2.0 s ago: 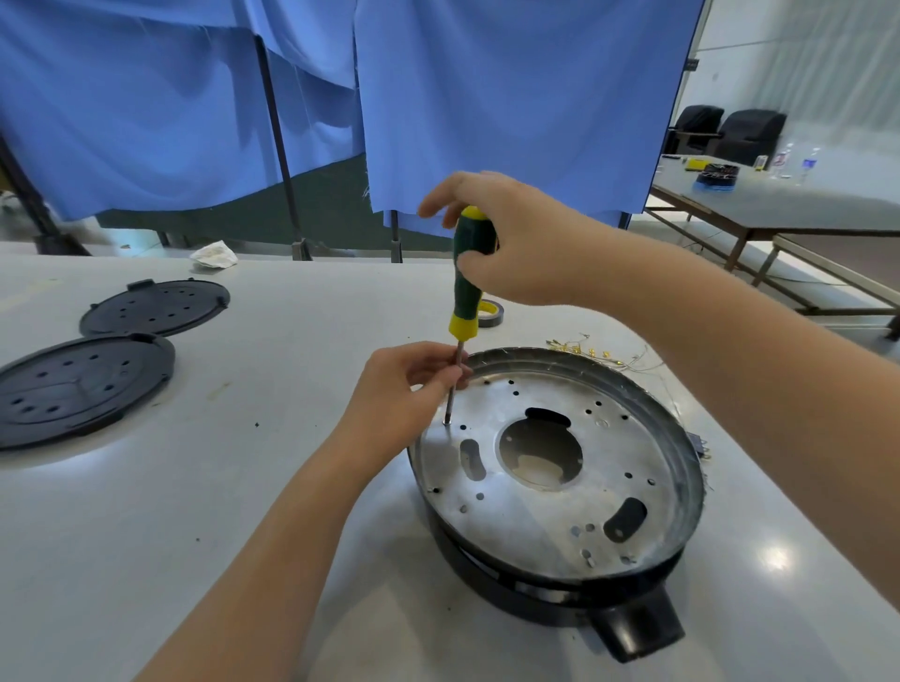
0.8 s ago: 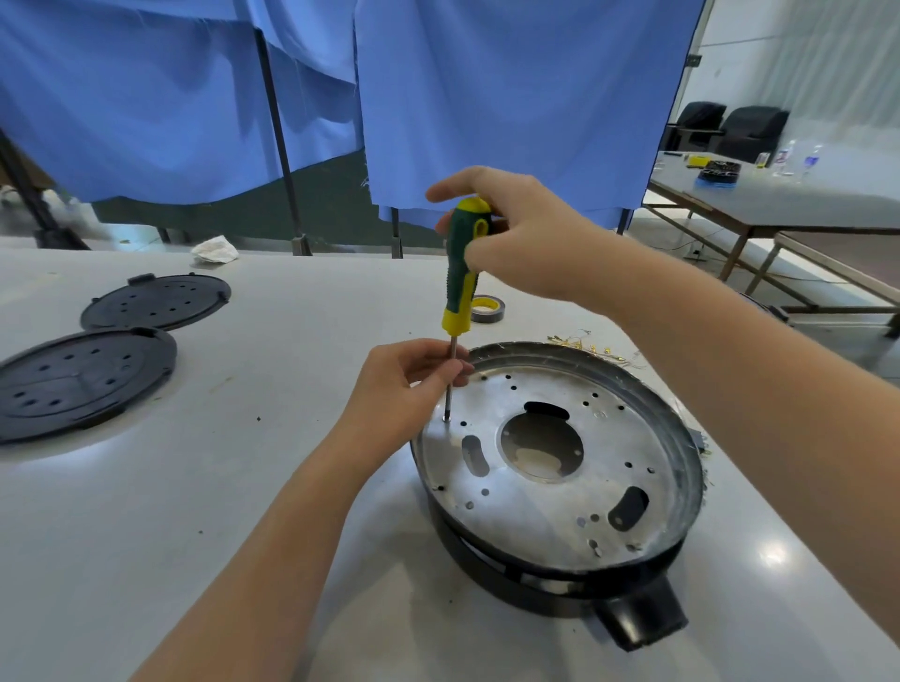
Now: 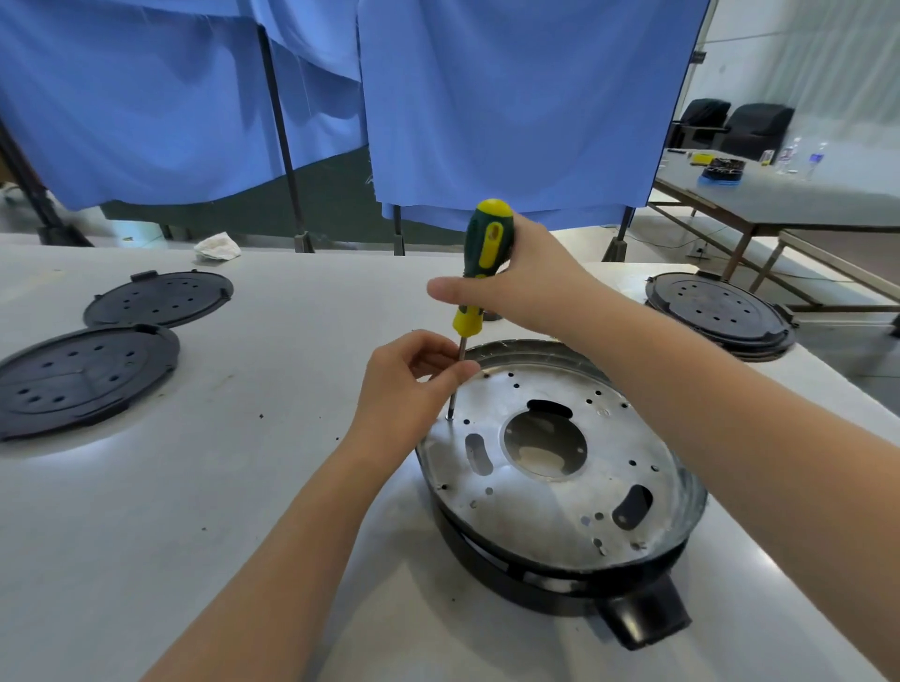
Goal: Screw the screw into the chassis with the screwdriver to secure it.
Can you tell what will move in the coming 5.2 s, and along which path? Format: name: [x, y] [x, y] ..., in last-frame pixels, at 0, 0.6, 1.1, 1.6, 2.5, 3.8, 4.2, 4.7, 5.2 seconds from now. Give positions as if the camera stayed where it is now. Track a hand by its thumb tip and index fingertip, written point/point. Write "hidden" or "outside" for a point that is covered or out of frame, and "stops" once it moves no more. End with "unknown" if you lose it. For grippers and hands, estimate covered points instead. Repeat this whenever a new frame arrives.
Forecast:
green and yellow screwdriver: [475, 293] [480, 287] [482, 286] [527, 239] [467, 372] [674, 375] [654, 351] [614, 335] [606, 335]
round perforated metal chassis: [560, 454] [559, 454] [559, 455] [559, 456] [557, 455] [555, 466] [575, 479] [569, 471] [564, 470]
left hand: [476, 363]/[465, 353] [430, 386]/[444, 384] [433, 393]/[449, 400] [429, 387]/[439, 369] [426, 388]/[444, 395] [423, 396]/[435, 411] [433, 398]/[445, 392] [430, 412]/[449, 389] [420, 416]/[441, 388]
right hand: [419, 280]/[469, 258] [429, 273]/[461, 247] [457, 288]/[456, 276] [504, 230]/[504, 218] [449, 409]/[462, 401] [663, 407]/[673, 400] [649, 382]/[657, 371] [610, 363]/[615, 354] [593, 360]/[602, 351]

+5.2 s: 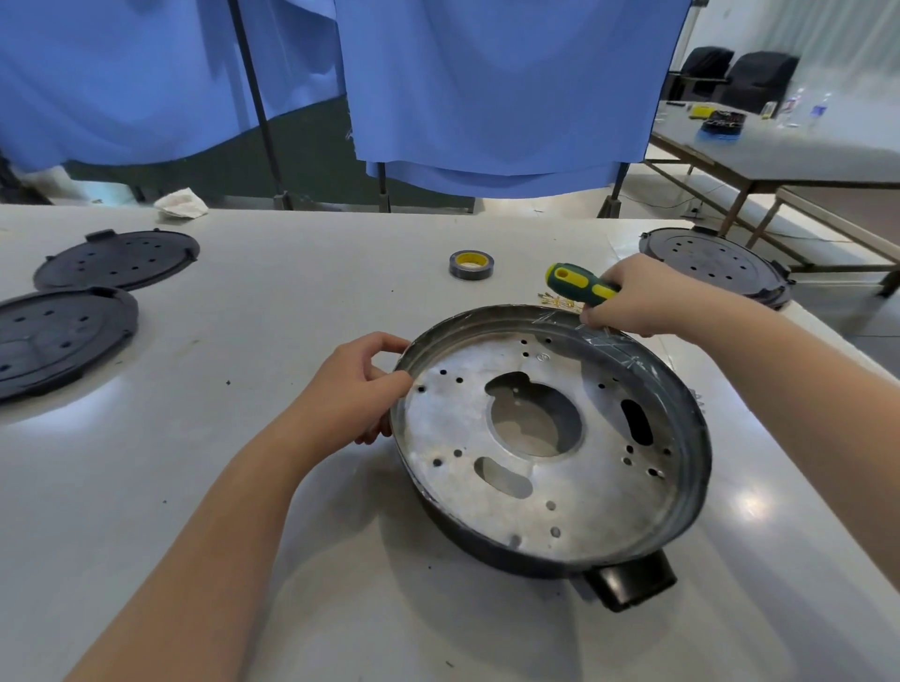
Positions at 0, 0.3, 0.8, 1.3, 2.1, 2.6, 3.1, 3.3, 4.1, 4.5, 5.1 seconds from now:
green and yellow screwdriver: [596, 291] [582, 288] [593, 289] [601, 292] [469, 308] [456, 329] [442, 329] [436, 328] [444, 346] [448, 338] [449, 322]
long metal screw: hidden hidden hidden hidden [437, 356] [432, 385] stops
left hand: [396, 380]/[419, 350] [381, 375]/[418, 336] [390, 365]/[430, 333] [398, 369]/[435, 343] [403, 353]/[413, 381] [407, 356]/[420, 381] [406, 356]/[420, 376] [396, 356]/[420, 375] [396, 365]/[423, 373] [398, 360]/[418, 378] [413, 355]/[435, 377]
right hand: [582, 318]/[592, 309] [570, 313]/[580, 305] [580, 317]/[589, 306] [584, 320]/[596, 309] [438, 335]/[454, 331] [427, 357]/[450, 356] [409, 358]/[437, 355] [398, 358]/[427, 352] [401, 378]/[435, 370] [419, 369]/[438, 361] [408, 336]/[443, 357]

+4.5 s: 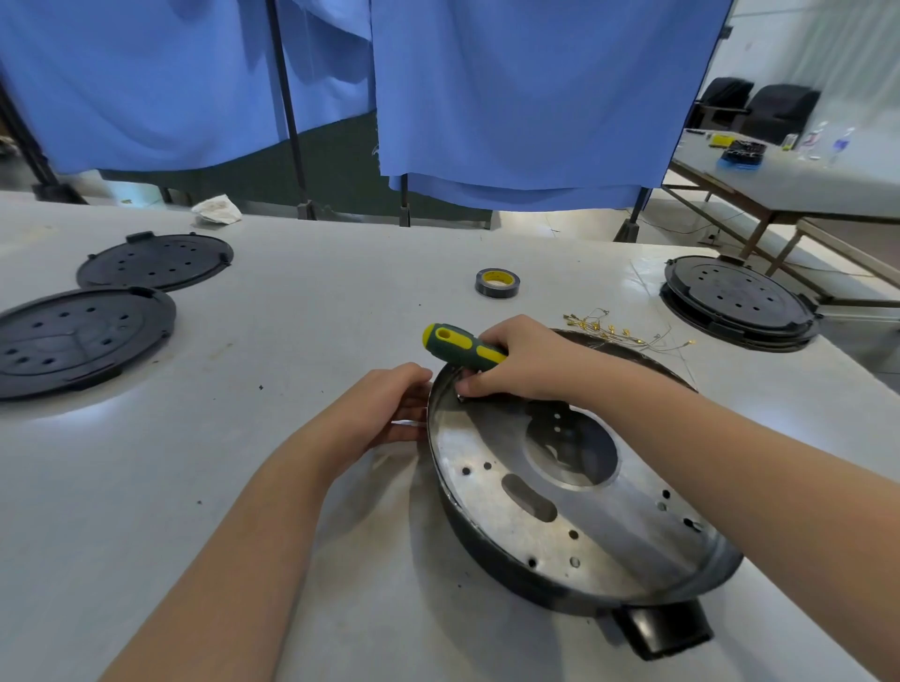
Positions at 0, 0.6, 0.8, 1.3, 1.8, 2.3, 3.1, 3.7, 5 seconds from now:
green and yellow screwdriver: [481, 356] [484, 341] [524, 306] [514, 254] [505, 258] [485, 262] [490, 256] [495, 259] [478, 257]
left hand: [431, 375]/[450, 394] [447, 371]/[467, 394] [446, 363]/[471, 394] [452, 361]/[481, 378] [452, 364]/[482, 378] [452, 368]/[485, 375] [481, 344]/[483, 337] [499, 345]/[489, 337] [466, 340]/[477, 324]
right hand: [452, 385]/[470, 378] [444, 352]/[475, 375] [497, 254]/[476, 291] [517, 224]/[524, 195] [506, 228]/[513, 201] [445, 238]/[475, 156] [466, 155]/[472, 182] [438, 159]/[557, 167] [470, 182]/[441, 157]

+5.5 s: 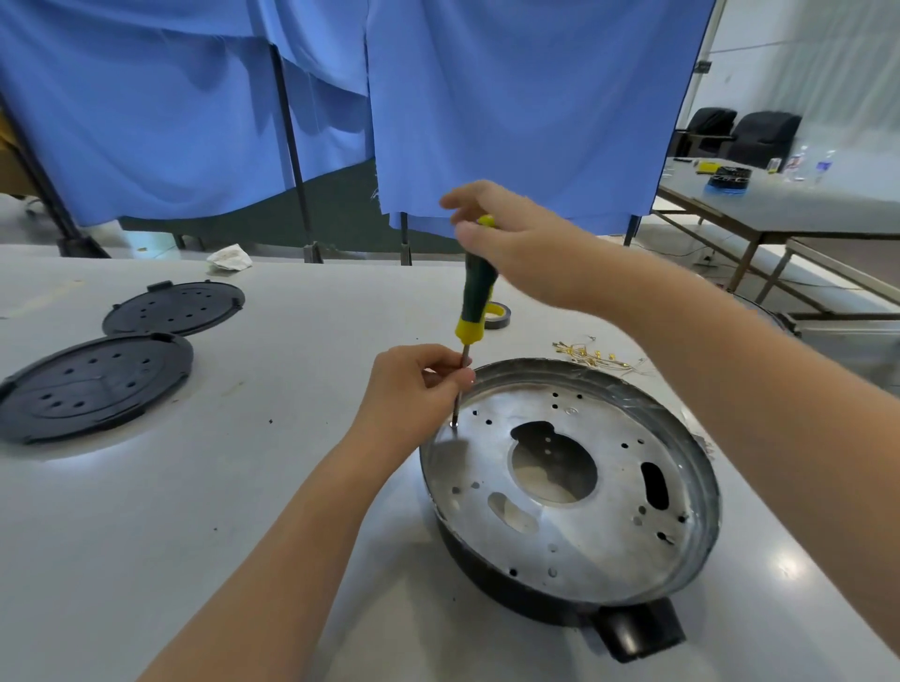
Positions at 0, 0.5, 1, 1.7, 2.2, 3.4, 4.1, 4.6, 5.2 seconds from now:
green and yellow screwdriver: [475, 300] [472, 306] [470, 297] [463, 300] [468, 303] [479, 309] [454, 309] [467, 312] [467, 310]
round perforated metal chassis: [567, 478] [567, 478] [567, 478] [567, 478] [567, 478] [534, 520] stops
black round housing with handles: [555, 612] [555, 612] [555, 612] [555, 612] [555, 612] [508, 678] stops
left hand: [470, 370]/[474, 364] [479, 373]/[470, 371] [463, 366]/[475, 352] [459, 371]/[469, 367] [477, 364]/[471, 375] [465, 434]/[449, 393] [463, 447]/[446, 434] stops
right hand: [458, 227]/[438, 220] [423, 238]/[503, 229] [466, 227]/[461, 217] [463, 249]/[446, 224] [428, 235]/[513, 247] [473, 258]/[449, 249] [432, 257]/[423, 255] [447, 260]/[446, 257] [453, 257]/[473, 261]

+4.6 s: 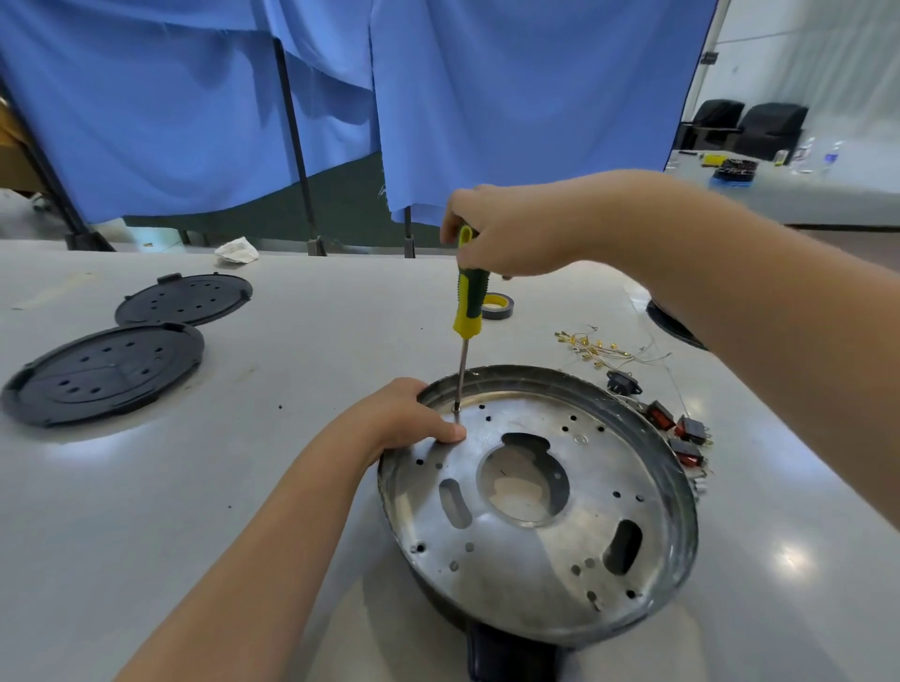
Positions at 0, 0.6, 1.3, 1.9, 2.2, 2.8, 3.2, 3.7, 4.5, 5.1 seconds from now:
green and yellow screwdriver: [471, 297] [471, 295] [477, 297] [500, 294] [530, 249] [712, 361] [706, 411] stops
round perforated metal chassis: [536, 501] [537, 499] [532, 499] [535, 498] [531, 497] [519, 445] [517, 410] [504, 371] [486, 348] [430, 354]
black round housing with handles: [512, 651] [513, 650] [506, 648] [513, 642] [511, 641] [534, 588] [529, 538] [527, 475] [497, 436] [438, 447]
left hand: [466, 429]/[451, 420] [465, 431]/[452, 421] [465, 429]/[447, 420] [451, 404]/[441, 420] [442, 403]/[442, 417] [424, 385]/[431, 399] [419, 382]/[428, 392] [412, 384]/[431, 391] [390, 391]/[397, 382] [333, 374]/[332, 370]
right hand: [452, 247]/[451, 245] [457, 244]/[476, 248] [446, 251]/[498, 239] [468, 244]/[523, 245] [534, 184]/[566, 206] [731, 371]/[752, 373] [717, 429]/[742, 426] [729, 432]/[737, 422] [571, 447]/[554, 438] [557, 418]/[546, 414]

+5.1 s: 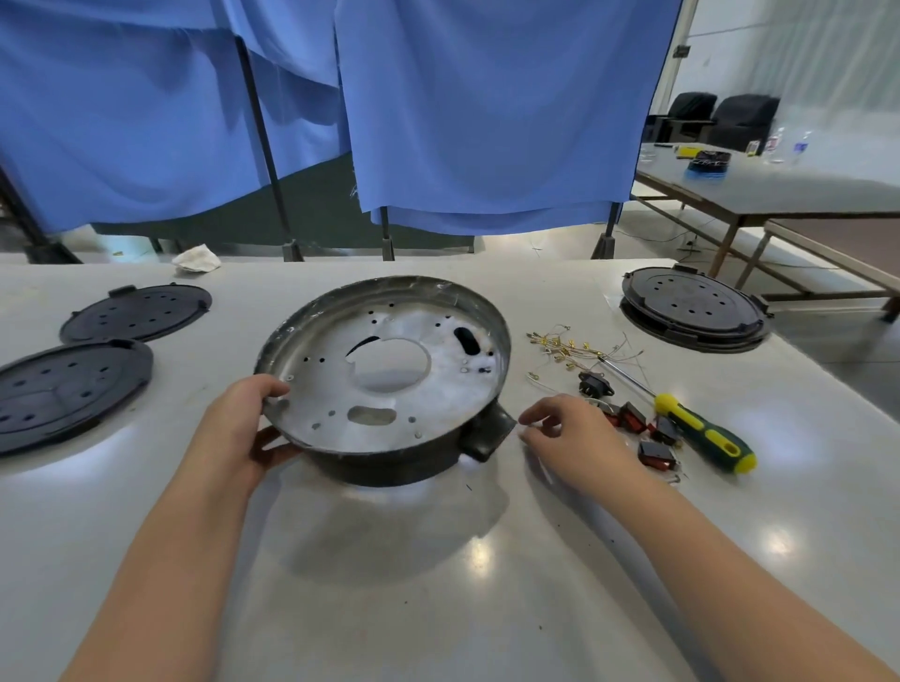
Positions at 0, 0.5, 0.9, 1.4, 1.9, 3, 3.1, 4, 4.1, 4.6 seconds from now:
round perforated metal chassis: [385, 366] [356, 368] [386, 313] [442, 377] [484, 414] [477, 353] [477, 353] [475, 324] [485, 293] [401, 285]
black round housing with handles: [395, 465] [376, 457] [406, 371] [452, 469] [478, 520] [493, 429] [492, 428] [508, 387] [499, 363] [440, 319]
left hand: [286, 390]/[283, 385] [268, 397]/[268, 399] [315, 405]/[314, 400] [346, 406]/[345, 406] [382, 413]/[386, 414] [403, 413]/[397, 414] [407, 408]/[401, 412] [484, 393]/[473, 384] [473, 379]/[464, 373] [383, 327]/[395, 325]
right hand: [526, 425]/[516, 421] [498, 424]/[493, 417] [507, 425]/[496, 417] [608, 437]/[591, 436] [670, 503]/[657, 488] [542, 428]/[531, 410] [527, 423]/[524, 408] [529, 386]/[523, 373] [528, 372]/[516, 353] [486, 359]/[472, 336]

